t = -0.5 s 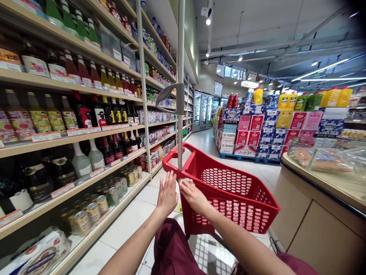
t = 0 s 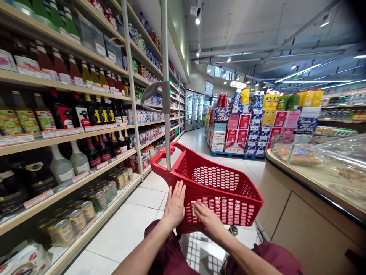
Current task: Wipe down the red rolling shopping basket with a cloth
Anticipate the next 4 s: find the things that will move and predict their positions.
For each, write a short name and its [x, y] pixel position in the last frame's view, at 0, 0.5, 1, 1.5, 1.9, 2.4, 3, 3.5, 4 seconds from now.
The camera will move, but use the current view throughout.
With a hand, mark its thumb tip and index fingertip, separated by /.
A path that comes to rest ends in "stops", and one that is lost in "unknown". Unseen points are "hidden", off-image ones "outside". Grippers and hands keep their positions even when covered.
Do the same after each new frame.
small white cloth: [196, 206] [218, 187] [240, 200] [255, 211] [245, 190] [231, 186] [251, 191] [246, 191] [253, 190]
left hand: [179, 202]/[185, 183] [207, 206]/[212, 190] [225, 207]/[232, 194] [233, 210]/[240, 196] [212, 198]/[217, 184] [204, 196]/[208, 181] stops
right hand: [199, 207]/[191, 201] [222, 204]/[214, 196] [246, 211]/[236, 201] [267, 223]/[253, 209] [248, 197]/[242, 186] [235, 194]/[230, 185] [249, 194]/[243, 188] [253, 197]/[245, 187] [249, 194]/[243, 186]

